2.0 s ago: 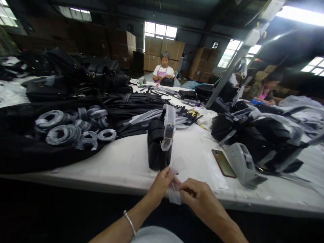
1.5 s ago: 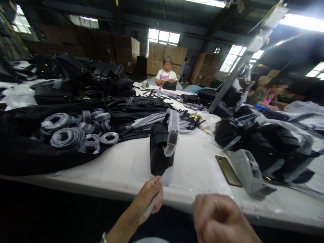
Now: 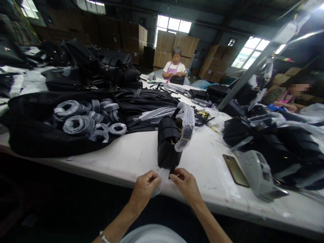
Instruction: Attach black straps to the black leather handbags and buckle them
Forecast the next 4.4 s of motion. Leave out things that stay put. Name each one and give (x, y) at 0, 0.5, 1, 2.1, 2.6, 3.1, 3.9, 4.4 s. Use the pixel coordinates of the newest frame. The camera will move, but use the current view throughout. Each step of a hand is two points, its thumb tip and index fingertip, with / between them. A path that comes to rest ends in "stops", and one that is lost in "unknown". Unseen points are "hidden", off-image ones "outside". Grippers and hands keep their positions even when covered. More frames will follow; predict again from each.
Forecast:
black leather handbag: (170, 142) (170, 142) (170, 143) (169, 137) (169, 136) (167, 136) (168, 139) (168, 142)
translucent plastic sleeve: (159, 183) (152, 192) (160, 192) (170, 181) (168, 179) (169, 177) (172, 181) (174, 173)
left hand: (160, 179)/(158, 185) (152, 190)/(151, 195) (160, 192)/(158, 194) (170, 155)/(170, 162) (170, 153)/(170, 158) (171, 153)/(170, 157) (171, 164)/(177, 153) (174, 185)/(178, 192)
right hand: (171, 174)/(173, 173) (171, 177)/(169, 180) (169, 178)/(167, 182) (177, 157)/(176, 161) (176, 154)/(175, 159) (173, 149)/(174, 156) (174, 147)/(176, 155) (174, 147)/(176, 155)

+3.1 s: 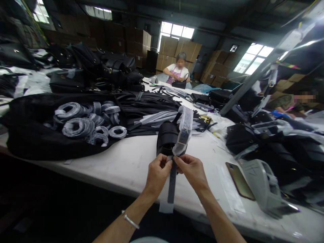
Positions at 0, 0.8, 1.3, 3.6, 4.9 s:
black leather handbag: (168, 142) (169, 145) (169, 148) (173, 147) (167, 142)
translucent plastic sleeve: (169, 187) (172, 192) (175, 183) (169, 188) (167, 191)
left hand: (172, 160)/(170, 164) (172, 172)/(178, 161) (174, 196)/(178, 205) (178, 165)/(175, 167) (174, 161)/(176, 171)
right hand: (174, 157)/(175, 164) (175, 154)/(177, 163) (175, 154)/(177, 163) (281, 213)/(287, 226) (177, 165)/(177, 168)

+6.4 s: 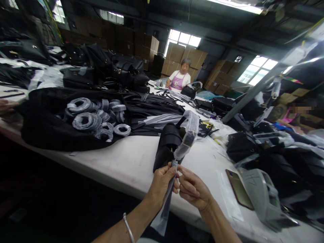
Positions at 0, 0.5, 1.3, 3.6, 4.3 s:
black leather handbag: (168, 146) (167, 147) (169, 147) (171, 158) (179, 156)
translucent plastic sleeve: (167, 201) (172, 173) (164, 196) (156, 171) hidden
left hand: (177, 166)/(178, 176) (172, 171)/(173, 179) (174, 167)/(175, 178) (167, 193)/(164, 177) (168, 144)/(166, 137)
right hand: (182, 170)/(172, 169) (176, 172)/(167, 157) (179, 170)/(173, 171) (182, 136)/(184, 134) (184, 168)/(188, 167)

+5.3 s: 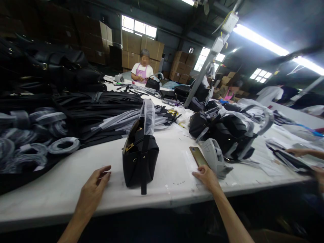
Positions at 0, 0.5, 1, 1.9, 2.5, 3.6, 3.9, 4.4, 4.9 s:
black leather handbag: (140, 157) (140, 157) (140, 157) (140, 157) (140, 155) (135, 156) (136, 156) (138, 151) (136, 148)
translucent plastic sleeve: (192, 165) (192, 167) (192, 165) (129, 234) (125, 221) (114, 233) (120, 223) (133, 203) (132, 192)
left hand: (110, 174)/(110, 168) (110, 175)/(110, 170) (115, 188)/(117, 184) (148, 203)/(149, 206) (134, 198)/(130, 206) (120, 215)/(119, 219) (127, 208)/(125, 210) (140, 181)/(134, 190) (135, 161)/(134, 166)
right hand: (194, 172)/(198, 170) (195, 170)/(197, 173) (195, 168)/(198, 174) (143, 196)/(141, 197) (145, 181)/(148, 185) (132, 192)/(135, 195) (133, 192)/(135, 196) (149, 179)/(147, 177) (141, 162)/(140, 167)

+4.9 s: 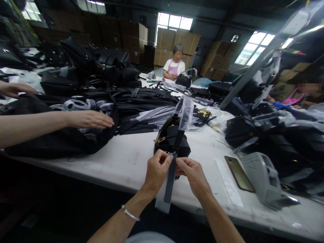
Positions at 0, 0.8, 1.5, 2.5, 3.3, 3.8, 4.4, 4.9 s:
black leather handbag: (171, 144) (168, 142) (167, 144) (166, 148) (161, 147) (162, 149) (164, 146) (164, 146)
translucent plastic sleeve: (167, 185) (165, 183) (167, 192) (166, 182) (153, 175) (153, 174) (155, 171) (154, 171)
left hand: (170, 156)/(168, 161) (167, 156)/(166, 163) (168, 166)/(172, 157) (172, 160)/(172, 167) (164, 159)/(160, 165) (163, 158)/(157, 167) (165, 159)/(159, 163) (164, 159)/(158, 164)
right hand: (177, 158)/(174, 163) (171, 151)/(174, 163) (171, 151)/(173, 163) (177, 147)/(180, 148) (168, 150)/(167, 150) (192, 155)/(188, 150) (291, 186)/(288, 193) (299, 193)/(294, 196)

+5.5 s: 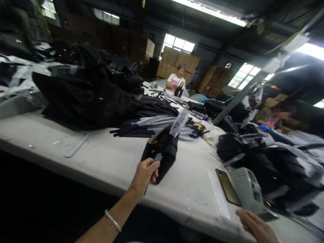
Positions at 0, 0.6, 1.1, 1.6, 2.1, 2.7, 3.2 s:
translucent plastic sleeve: (151, 174) (153, 168) (145, 182) (145, 195) (143, 197) (154, 168) hidden
left hand: (160, 162)/(156, 169) (158, 162)/(154, 171) (154, 162)/(155, 170) (156, 165)/(157, 174) (155, 165)/(157, 176) (156, 168)/(158, 175) (154, 169)/(157, 171)
right hand: (237, 211)/(240, 220) (157, 160)/(161, 168) (156, 163)/(160, 169) (156, 165)/(159, 170) (155, 166)/(159, 174) (160, 164)/(160, 165) (156, 166)/(153, 169)

